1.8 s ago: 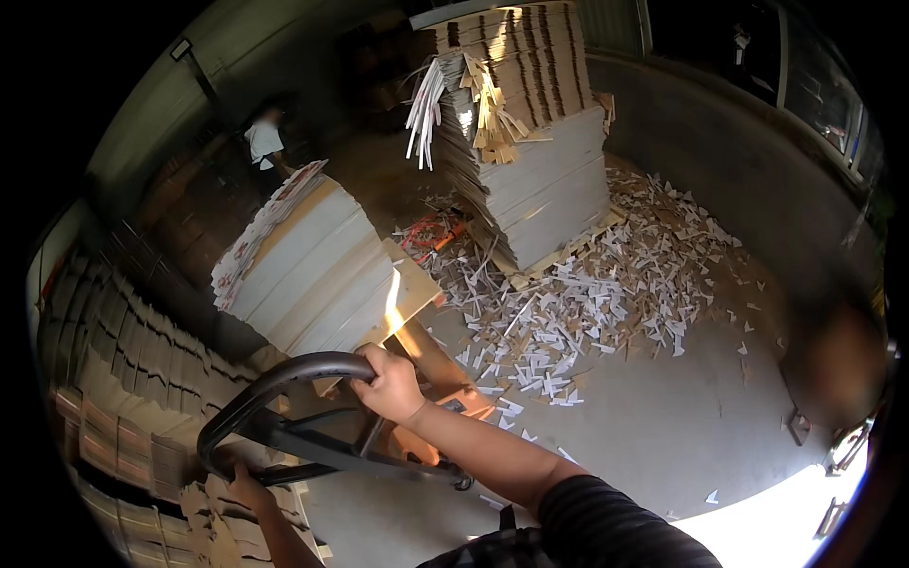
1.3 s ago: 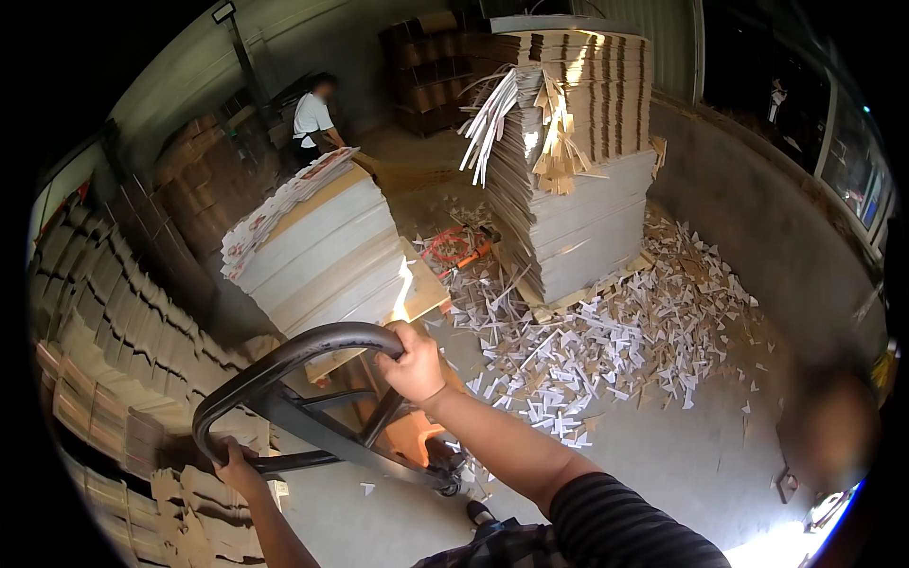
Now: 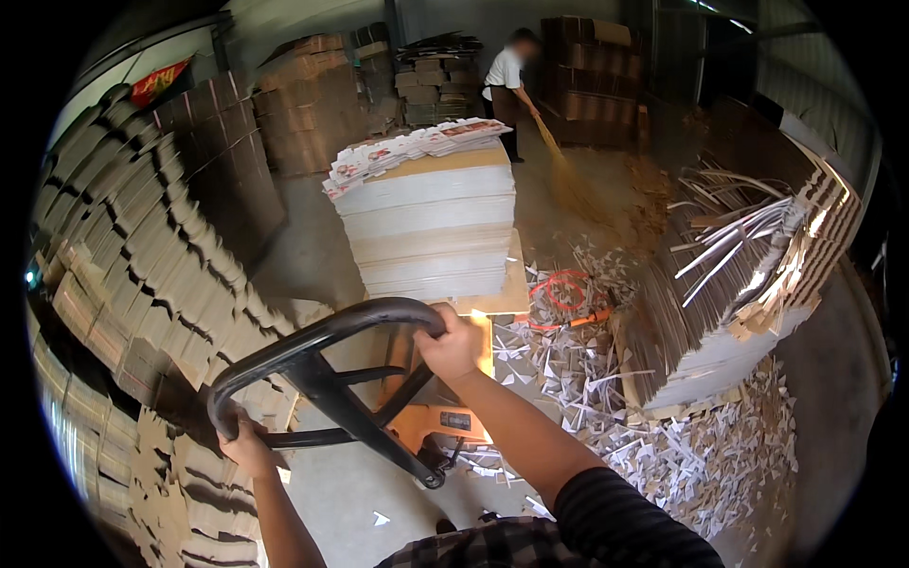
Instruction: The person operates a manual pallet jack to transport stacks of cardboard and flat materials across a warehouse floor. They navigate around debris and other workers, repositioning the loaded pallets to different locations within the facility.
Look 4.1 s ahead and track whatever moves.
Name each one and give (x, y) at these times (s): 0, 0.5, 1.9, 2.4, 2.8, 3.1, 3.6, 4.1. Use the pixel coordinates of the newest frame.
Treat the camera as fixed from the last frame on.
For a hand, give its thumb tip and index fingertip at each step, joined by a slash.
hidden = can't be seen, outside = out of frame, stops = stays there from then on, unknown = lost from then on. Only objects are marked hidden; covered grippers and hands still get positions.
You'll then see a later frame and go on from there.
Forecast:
orange pallet jack with black handle: (416, 423) (379, 337) (321, 226) (317, 208) (329, 189) (324, 177) (345, 168) (354, 154)
pallet stacked with flat cardboard sheets: (429, 224) (409, 186) (356, 148) (354, 137) (368, 130) (362, 125) (390, 113) (398, 111)
left hand: (241, 412)/(240, 412) (242, 325)/(242, 326) (246, 220)/(245, 221) (263, 196)/(261, 196) (271, 179)/(271, 180) (279, 167)/(278, 168) (300, 152)/(299, 155) (313, 144)/(312, 144)
right hand: (420, 326)/(425, 315) (385, 262)/(391, 252) (337, 184)/(340, 180) (342, 166)/(344, 163) (343, 156)/(347, 152) (345, 149)/(347, 146) (354, 139)/(359, 135) (363, 131)/(367, 128)

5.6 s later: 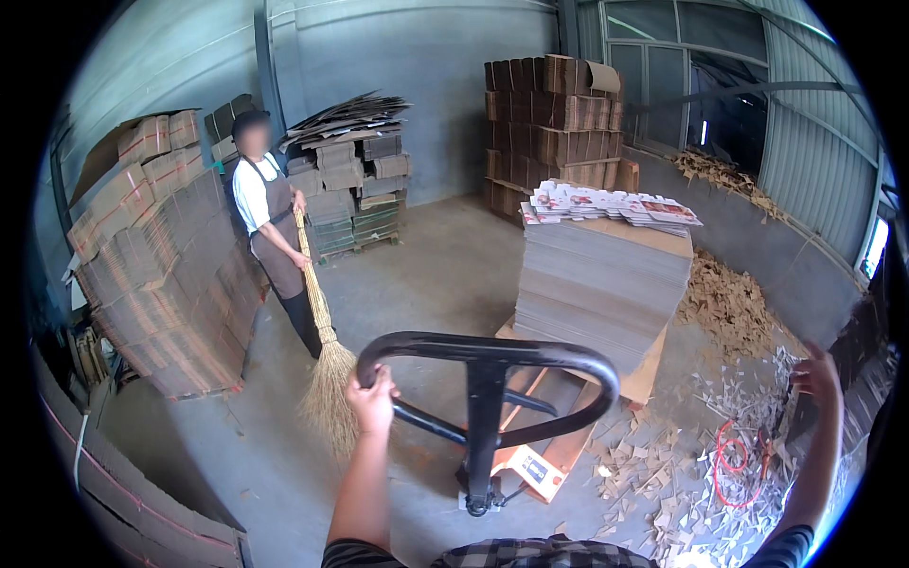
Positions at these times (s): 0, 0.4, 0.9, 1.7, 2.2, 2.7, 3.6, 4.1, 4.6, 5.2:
orange pallet jack with black handle: (514, 459) (512, 451) (506, 450) (521, 454) (545, 478) (628, 543) outside outside outside outside
pallet stacked with flat cardboard sheets: (599, 291) (607, 283) (597, 278) (620, 290) (655, 310) (728, 371) (752, 504) (767, 418) (755, 373) (720, 448)
left hand: (384, 368)/(375, 367) (390, 354)/(386, 351) (375, 354)/(373, 353) (410, 354)/(408, 351) (402, 398)/(399, 400) outside outside outside unknown
right hand: (799, 368)/(804, 343) (778, 355)/(788, 313) unknown

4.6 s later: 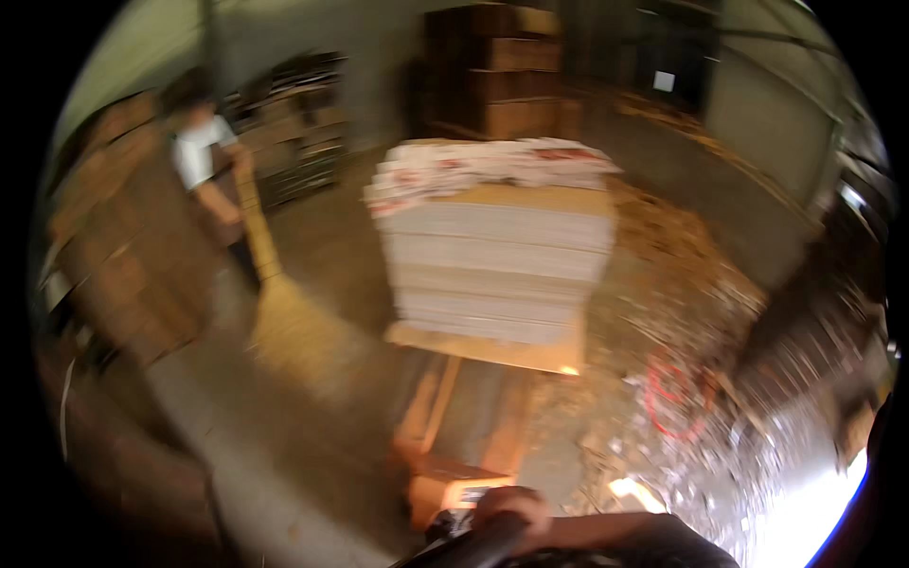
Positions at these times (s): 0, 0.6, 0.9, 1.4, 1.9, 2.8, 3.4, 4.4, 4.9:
orange pallet jack with black handle: (440, 483) (339, 530) (278, 500) (229, 402) (215, 321) (297, 248) (308, 212) (341, 180) (354, 173)
pallet stacked with flat cardboard sheets: (494, 258) (375, 313) (316, 299) (271, 266) (249, 228) (378, 179) (384, 165) (399, 152) (393, 147)
left hand: outside outside (190, 505)/(184, 505) (154, 394)/(152, 393) (170, 291)/(168, 291) (225, 229)/(224, 229) (262, 181)/(263, 182) (331, 138)/(331, 140) (364, 132)/(364, 132)
right hand: (477, 539)/(481, 520) (334, 422)/(333, 418) (286, 377)/(286, 377) (253, 333)/(257, 333) (251, 274)/(253, 268) (299, 198)/(302, 195) (310, 174)/(314, 170) (348, 146)/(352, 144) (360, 148)/(362, 147)

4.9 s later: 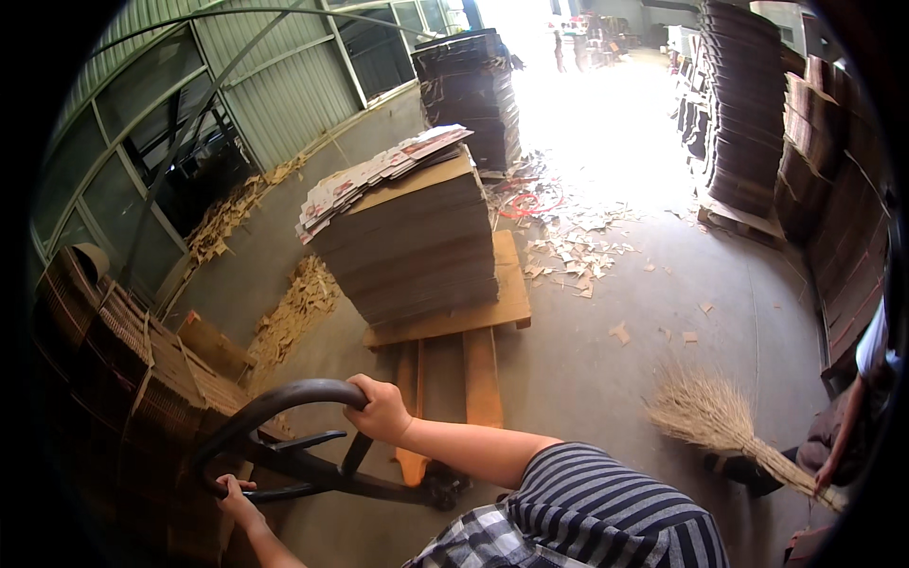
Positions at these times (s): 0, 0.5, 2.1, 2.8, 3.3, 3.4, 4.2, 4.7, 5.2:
orange pallet jack with black handle: (413, 466) (382, 431) (302, 409) (307, 388) (342, 403) (344, 414) (355, 438) (342, 436) (298, 440)
pallet stacked with flat cardboard sheets: (412, 241) (398, 246) (298, 286) (405, 243) stops
left hand: (229, 477)/(231, 478) (237, 455)/(238, 457) (243, 416)/(240, 417) (240, 421)/(240, 424) (230, 415)/(231, 416) (227, 410)/(227, 409) (225, 386)/(231, 388) (223, 386)/(225, 386) (228, 380)/(229, 379)
right hand: (349, 405)/(348, 389) (312, 345)/(315, 338) (301, 345)/(272, 326) (273, 318)/(259, 308) (277, 342)/(273, 337) (273, 353)/(271, 349) (262, 370)/(263, 363) (260, 371)/(259, 364) (267, 374)/(265, 365)

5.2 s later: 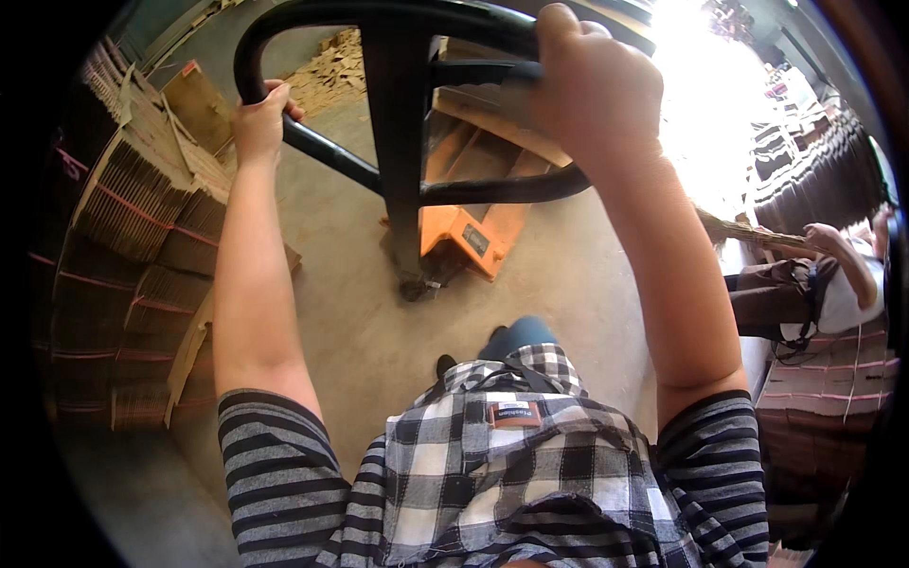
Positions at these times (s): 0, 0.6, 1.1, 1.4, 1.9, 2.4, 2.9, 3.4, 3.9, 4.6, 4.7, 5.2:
orange pallet jack with black handle: (446, 227) (475, 229) (480, 228) (490, 227) (417, 225) (455, 301) (425, 490) outside outside (558, 560) outside (715, 539)
left hand: (290, 81)/(289, 82) (275, 100)/(276, 98) (283, 85)/(282, 83) (279, 72)/(276, 72) (290, 59)/(284, 64) (236, 138)/(232, 143) (346, 475)/(342, 480) outside/(334, 567) outside outside outside outside
right hand: (527, 69)/(566, 50) (525, 83)/(535, 68) (534, 77)/(546, 59) (553, 55)/(566, 38) (617, 67)/(632, 19) (649, 204)/(660, 135) (681, 515)/(638, 492) outside outside outside outside/(636, 557) (699, 519)/(694, 507)

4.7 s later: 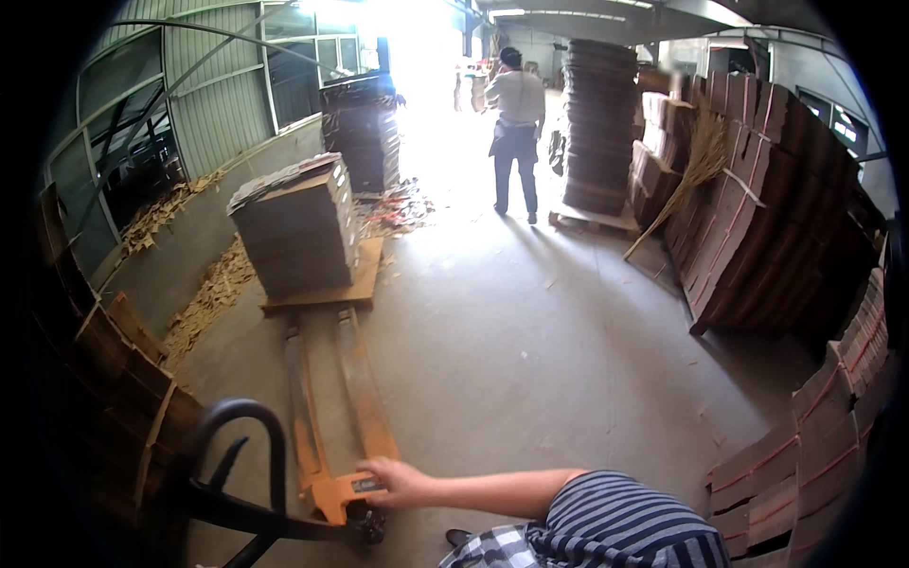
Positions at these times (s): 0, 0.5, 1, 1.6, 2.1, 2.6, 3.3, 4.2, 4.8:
orange pallet jack with black handle: (334, 494) (509, 437) (636, 329) (651, 231) (610, 194) (570, 173) (545, 123) (522, 125) (536, 110)
left hand: (198, 566)/outside outside (668, 389)/(650, 371) (660, 241)/(659, 241) (633, 183)/(629, 182) (598, 149)/(594, 151) (554, 126)/(552, 126) (542, 130)/(543, 129) (539, 112)/(540, 111)
right hand: (371, 493)/(357, 462) (550, 447)/(533, 442) (653, 412)/(640, 410) (686, 298)/(678, 298) (654, 249)/(648, 250) (642, 231)/(641, 232) (549, 146)/(544, 148) (514, 124)/(514, 122) (514, 103)/(513, 106)

